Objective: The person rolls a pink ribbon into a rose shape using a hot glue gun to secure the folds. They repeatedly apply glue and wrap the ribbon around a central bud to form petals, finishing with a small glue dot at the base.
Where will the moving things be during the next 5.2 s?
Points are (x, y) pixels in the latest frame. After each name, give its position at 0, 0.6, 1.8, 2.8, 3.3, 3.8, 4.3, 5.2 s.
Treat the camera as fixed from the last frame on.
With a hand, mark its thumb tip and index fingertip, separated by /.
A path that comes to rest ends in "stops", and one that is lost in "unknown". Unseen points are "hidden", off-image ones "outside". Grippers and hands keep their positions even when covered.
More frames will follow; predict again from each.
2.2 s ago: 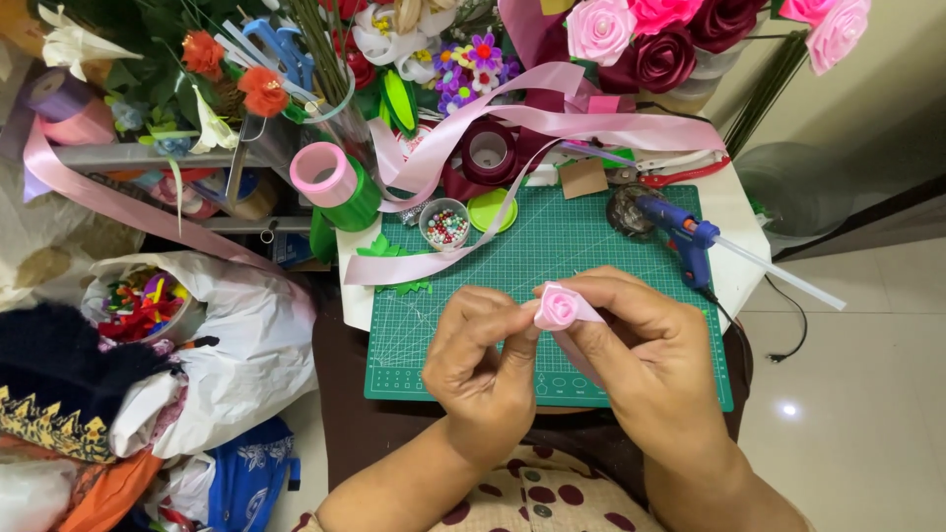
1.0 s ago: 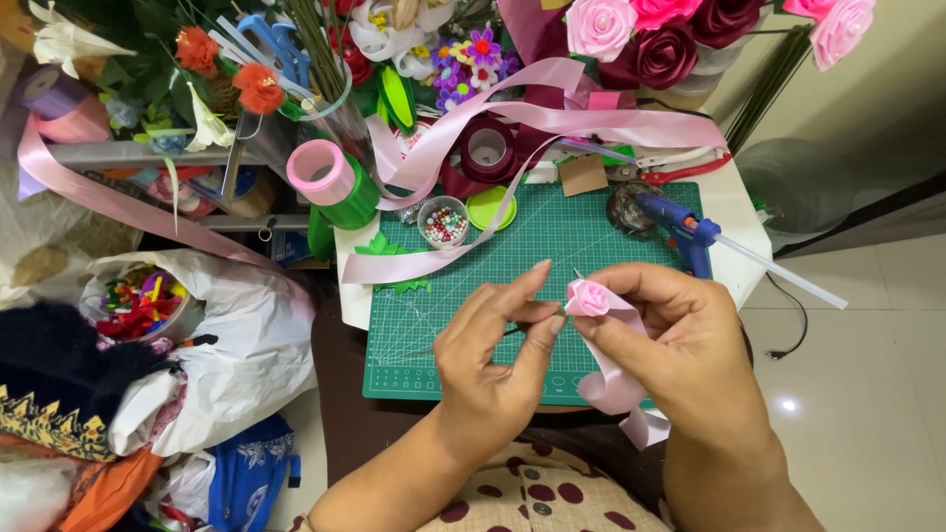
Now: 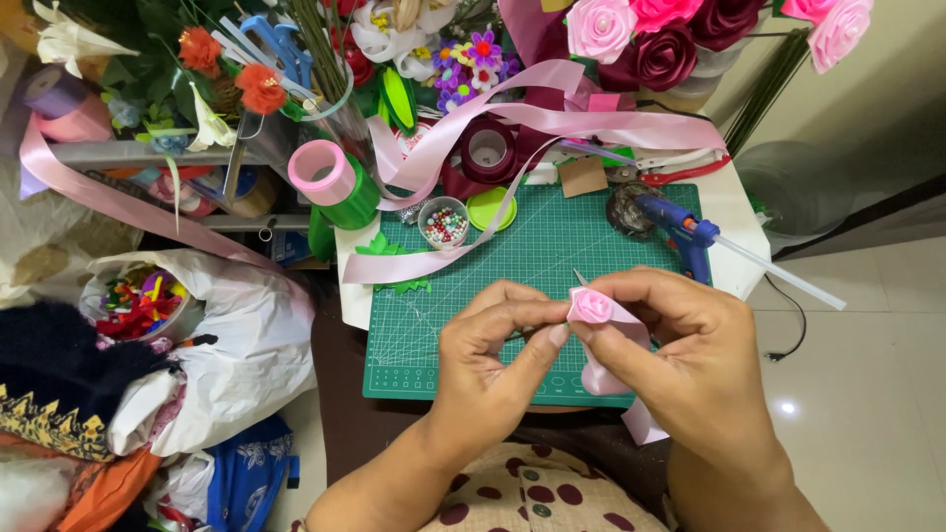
pink ribbon rose on wire stem with loose tail: (593, 307) (564, 330) (479, 233) (506, 236) (511, 236) (492, 232) (492, 233) (531, 260)
blue hot glue gun: (680, 228) (680, 228) (686, 229) (630, 302) (631, 301) (721, 272) (684, 230) (681, 228)
left hand: (564, 329)/(572, 309) (545, 341)/(543, 326) (472, 254)/(479, 258) (503, 258)/(504, 266) (506, 260)/(506, 266) (488, 256)/(490, 258) (489, 254)/(493, 255) (518, 283)/(520, 275)
right hand: (576, 313)/(577, 306) (599, 370)/(599, 317) (680, 250)/(685, 243) (621, 329)/(617, 330) (623, 329)/(621, 330) (699, 290)/(706, 277) (679, 243)/(688, 240) (541, 296)/(540, 271)

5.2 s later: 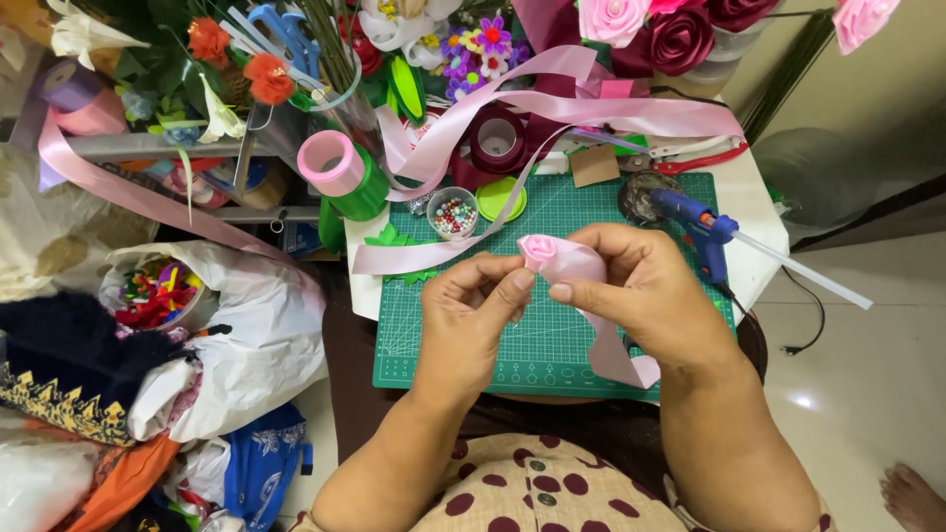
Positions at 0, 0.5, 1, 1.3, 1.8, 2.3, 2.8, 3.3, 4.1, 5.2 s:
pink ribbon rose on wire stem with loose tail: (541, 253) (566, 284) (578, 311) (590, 302) (594, 296) (555, 275) (559, 290) (567, 286) (594, 293) (609, 298)
left hand: (528, 276)/(530, 268) (550, 298)/(541, 284) (546, 309)/(548, 301) (561, 307)/(560, 293) (564, 298)/(569, 287) (551, 296)/(554, 290) (554, 301)/(547, 287) (561, 304)/(554, 288) (570, 304)/(567, 289) (575, 313)/(576, 277)
right hand: (552, 290)/(551, 264) (562, 313)/(563, 305) (600, 315)/(569, 319) (586, 297)/(576, 315) (581, 294)/(571, 305) (600, 261)/(610, 249) (566, 309)/(566, 282) (574, 300)/(565, 279) (582, 306)/(578, 289) (589, 310)/(580, 289)

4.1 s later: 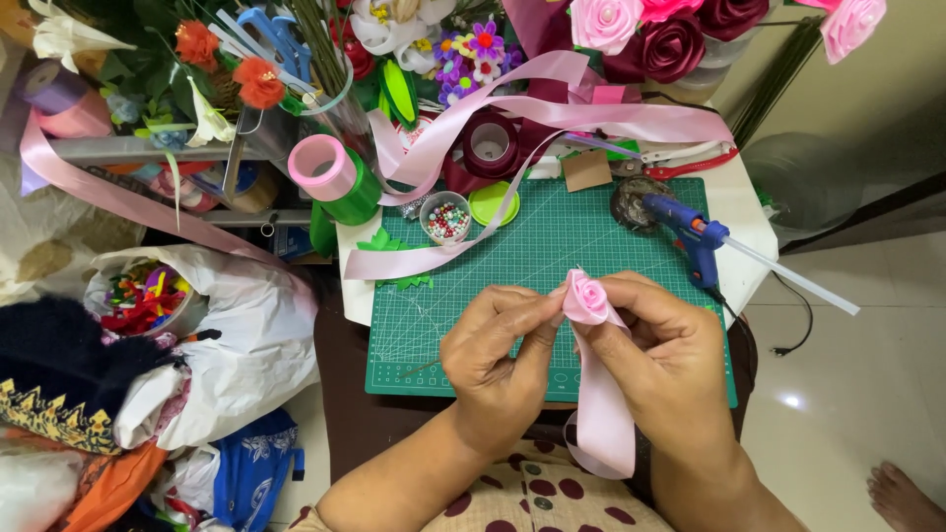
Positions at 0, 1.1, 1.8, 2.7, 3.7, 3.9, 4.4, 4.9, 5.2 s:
pink ribbon rose on wire stem with loose tail: (587, 300) (602, 305) (603, 343) (602, 358) (537, 273) (503, 237) (492, 218) (507, 220) (520, 228)
blue hot glue gun: (687, 228) (687, 228) (687, 228) (687, 228) (687, 228) (687, 228) (688, 227) (685, 277) (644, 305)
left hand: (563, 311)/(561, 296) (568, 320)/(569, 283) (570, 343)/(576, 330) (575, 356)/(579, 343) (521, 290)/(528, 287) (493, 258)/(499, 252) (485, 239)/(489, 243) (499, 239)/(506, 249) (514, 248)/(519, 259)
right hand: (575, 313)/(571, 296) (582, 317)/(573, 296) (606, 367)/(583, 322) (602, 342)/(577, 338) (593, 344)/(585, 287) (628, 318)/(625, 286) (677, 261)/(713, 237) (665, 304)/(671, 278) (624, 329)/(635, 309)

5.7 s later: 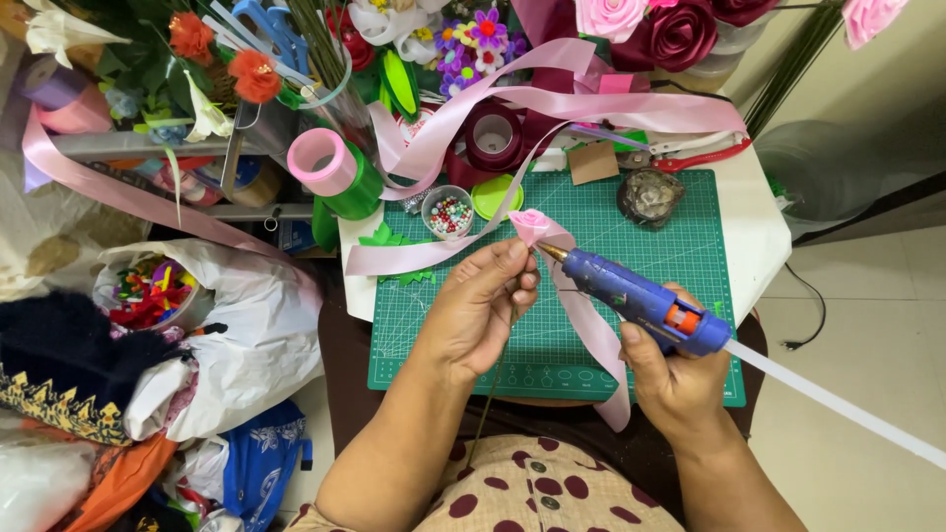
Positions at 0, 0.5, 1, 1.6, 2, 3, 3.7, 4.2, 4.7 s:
pink ribbon rose on wire stem with loose tail: (531, 226) (531, 225) (504, 214) (511, 220) (539, 238) (562, 255) (597, 329) (591, 302) (583, 277)
blue hot glue gun: (645, 303) (645, 303) (717, 233) (697, 221) (699, 210) stops
left hand: (524, 248)/(527, 257) (524, 248)/(527, 260) (498, 237)/(503, 243) (502, 242)/(509, 243) (528, 256)/(534, 251) (539, 258)/(539, 246) (563, 317)/(575, 305) (562, 286)/(582, 279) (559, 267)/(575, 257)
right hand: (627, 325)/(635, 320) (627, 326)/(642, 299) (703, 250)/(713, 245) (682, 268)/(730, 254) (584, 283)/(597, 217) (556, 282)/(547, 267) (609, 315)/(586, 336) (593, 295)/(577, 307) (584, 271)/(572, 283)

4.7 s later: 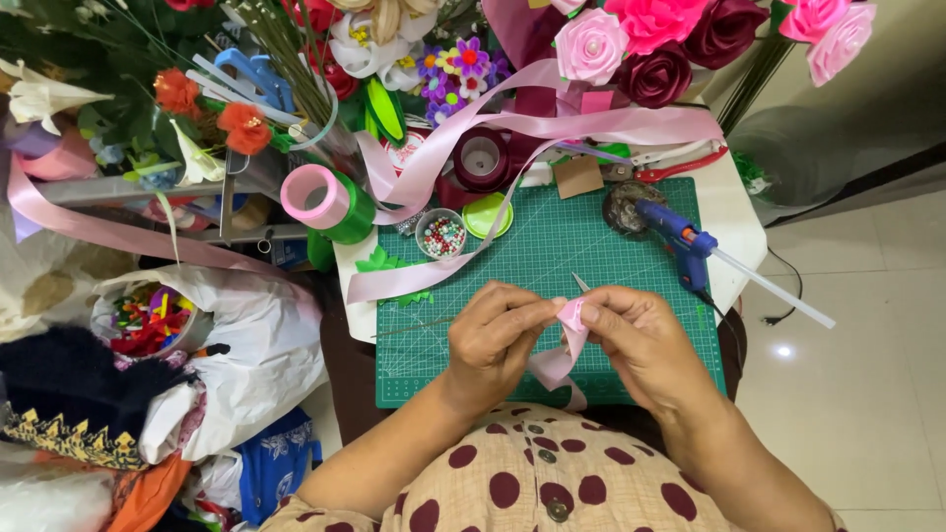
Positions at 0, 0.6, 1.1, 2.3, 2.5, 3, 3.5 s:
pink ribbon rose on wire stem with loose tail: (573, 316) (574, 322) (539, 290) (560, 263) (572, 265) (579, 288) (566, 288)
left hand: (552, 310)/(566, 303) (550, 330)/(557, 307) (523, 305)/(527, 290) (551, 274)/(545, 241) (560, 279)/(558, 251) (564, 297)/(560, 281) (549, 297)/(549, 287)
right hand: (574, 308)/(563, 319) (570, 316)/(558, 325) (569, 324)/(583, 244) (562, 281)/(545, 262) (569, 281)/(555, 246) (578, 331)/(572, 267) (573, 337)/(575, 264)

